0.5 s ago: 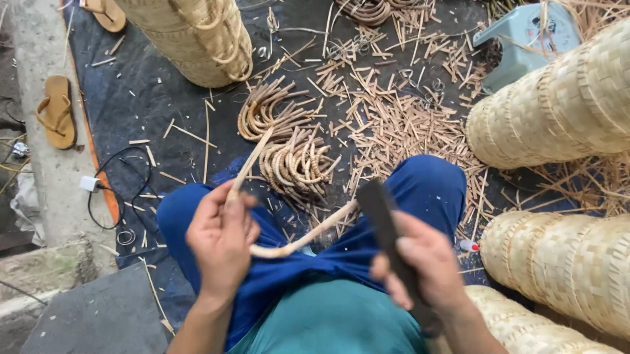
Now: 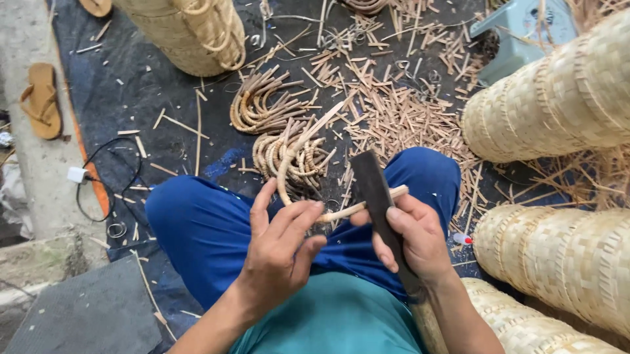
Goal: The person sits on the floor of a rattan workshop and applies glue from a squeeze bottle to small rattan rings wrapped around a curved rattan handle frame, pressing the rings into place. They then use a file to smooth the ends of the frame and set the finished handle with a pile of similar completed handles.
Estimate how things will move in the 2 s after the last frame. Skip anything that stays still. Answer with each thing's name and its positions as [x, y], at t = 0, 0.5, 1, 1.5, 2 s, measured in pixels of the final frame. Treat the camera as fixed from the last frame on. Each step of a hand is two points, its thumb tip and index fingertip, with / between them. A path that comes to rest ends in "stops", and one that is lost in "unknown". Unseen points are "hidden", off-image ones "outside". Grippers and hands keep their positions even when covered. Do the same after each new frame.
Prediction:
curved rattan handle frame: [288, 201] [273, 194] [260, 217] [236, 209] [259, 222]
dark flat blade tool with wooden handle: [396, 246] [360, 257] [371, 270] [396, 253] [361, 280]
left hand: [321, 238]/[315, 204] [326, 232]/[334, 217] [321, 254]/[323, 238] [294, 254]/[295, 238] [316, 257]/[320, 245]
right hand: [395, 209]/[371, 205] [360, 234]/[341, 219] [368, 238]/[349, 221] [393, 233]/[378, 211] [358, 252]/[337, 238]

